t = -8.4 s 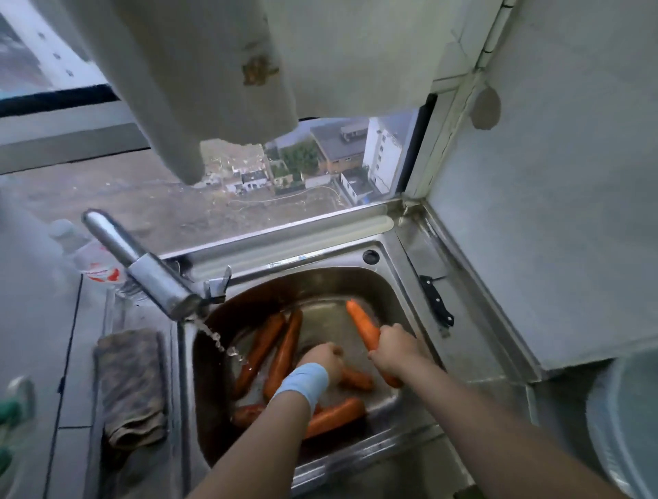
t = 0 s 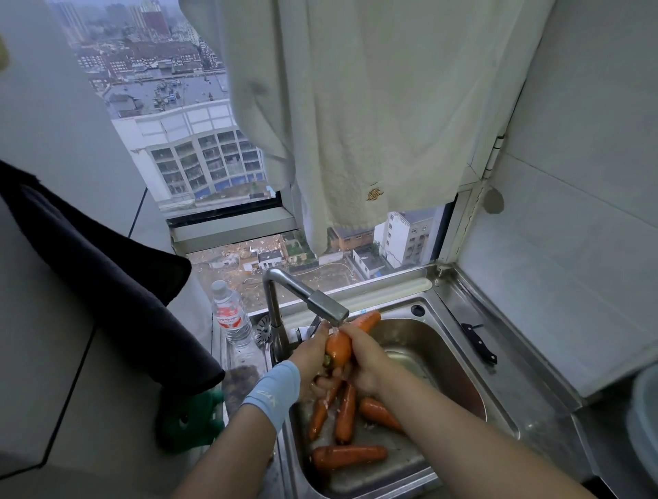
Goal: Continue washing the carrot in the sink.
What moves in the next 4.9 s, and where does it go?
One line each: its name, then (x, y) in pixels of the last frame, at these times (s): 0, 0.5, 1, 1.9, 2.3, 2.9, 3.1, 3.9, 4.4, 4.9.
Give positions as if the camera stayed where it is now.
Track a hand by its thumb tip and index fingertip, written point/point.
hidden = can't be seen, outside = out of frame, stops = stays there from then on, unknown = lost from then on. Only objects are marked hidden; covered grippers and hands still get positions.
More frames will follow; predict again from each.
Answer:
large orange carrot: hidden (361, 344) (357, 338) (339, 359) (343, 355) (329, 374) (331, 370) (337, 376) (338, 374) (351, 397)

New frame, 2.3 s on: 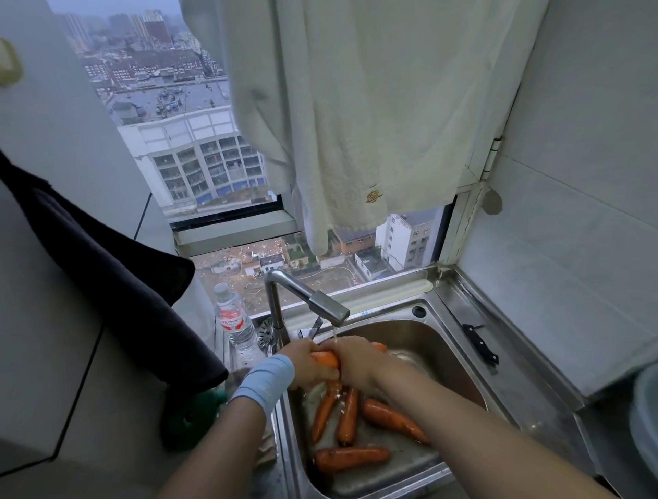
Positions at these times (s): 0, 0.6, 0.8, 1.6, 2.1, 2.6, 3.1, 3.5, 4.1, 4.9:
large orange carrot: (344, 356) (331, 375) (333, 371) (339, 376) (339, 375) (352, 397) (369, 402) (364, 396) (371, 396) (385, 393)
left hand: (338, 374)/(324, 363) (327, 364)/(312, 378) (331, 356)/(317, 375) (340, 366)/(338, 380) (350, 388)/(341, 384) (332, 373)/(332, 397) (337, 329)/(346, 341) (328, 331)/(339, 339) (331, 336)/(332, 335) (338, 346)/(340, 344)
right hand: (336, 373)/(321, 353) (338, 330)/(343, 354) (331, 347)/(355, 328) (342, 331)/(331, 354) (344, 328)/(341, 360) (331, 327)/(327, 360) (346, 339)/(334, 362) (339, 347)/(331, 363) (333, 332)/(339, 359) (352, 328)/(351, 351)

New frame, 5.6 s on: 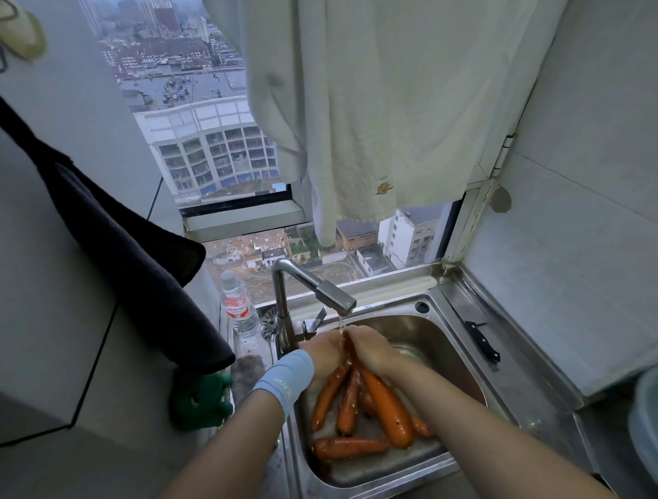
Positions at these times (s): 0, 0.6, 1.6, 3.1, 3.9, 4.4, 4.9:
large orange carrot: (378, 394) (380, 393) (349, 367) (357, 347) (376, 357) (365, 362) (363, 363)
left hand: (347, 346)/(352, 346) (336, 345)/(337, 327) (358, 360)/(357, 335) (345, 317)/(331, 320) (345, 319)/(348, 323) (333, 319)/(335, 323) (326, 310)/(333, 319)
right hand: (349, 330)/(338, 342) (332, 337)/(337, 344) (341, 317)/(341, 322) (359, 369)/(344, 340) (359, 359)/(358, 357) (343, 356)/(343, 358) (337, 350)/(339, 358)

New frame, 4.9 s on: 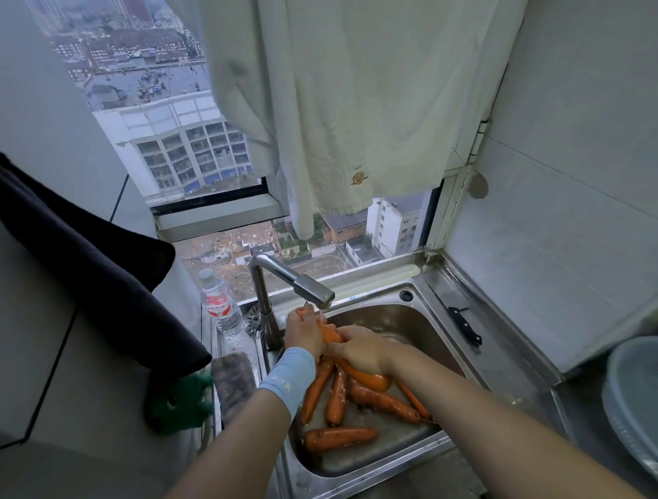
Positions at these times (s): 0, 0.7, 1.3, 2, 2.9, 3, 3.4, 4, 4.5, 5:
large orange carrot: (345, 354) (352, 352) (349, 354) (353, 353) (330, 340) (326, 339) (330, 336) (339, 329) (333, 318) (342, 315)
left hand: (307, 303)/(315, 312) (328, 321)/(327, 312) (302, 307)/(318, 314) (328, 319)/(334, 315) (333, 331)/(331, 321) (326, 322)/(326, 319) (325, 321)/(329, 318) (336, 337)/(340, 329) (312, 307)/(318, 334) (309, 307)/(317, 322)
right hand: (319, 343)/(321, 351) (331, 342)/(333, 350) (324, 347)/(328, 349) (331, 338)/(330, 344) (325, 316)/(316, 330) (320, 317)/(314, 327) (341, 296)/(322, 322) (362, 294)/(338, 316) (323, 304)/(317, 318) (328, 301)/(331, 311)

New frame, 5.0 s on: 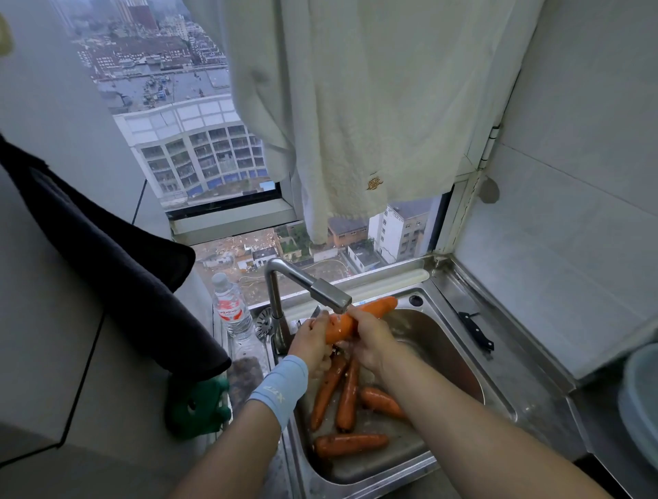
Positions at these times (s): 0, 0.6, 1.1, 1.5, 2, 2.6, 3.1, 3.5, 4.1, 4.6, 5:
large orange carrot: (356, 320) (346, 323) (348, 330) (344, 347) (338, 364) (340, 359) (336, 348) (340, 345) (335, 340) (346, 345) (357, 349)
left hand: (323, 312)/(331, 327) (324, 322)/(328, 336) (335, 317)/(341, 328) (350, 332)/(346, 351) (348, 362)/(340, 359) (350, 359)/(350, 351) (335, 314)/(343, 331) (331, 336)/(345, 353) (326, 324)/(340, 342) (316, 305)/(338, 344) (332, 315)/(336, 313)
right hand: (342, 306)/(344, 316) (336, 320)/(341, 314) (366, 300)/(344, 322) (350, 296)/(344, 311) (344, 304)/(336, 315) (336, 308)/(339, 312) (336, 318)/(325, 314) (330, 334)/(327, 345) (338, 318)/(328, 314) (331, 312)/(324, 323) (343, 312)/(327, 312)

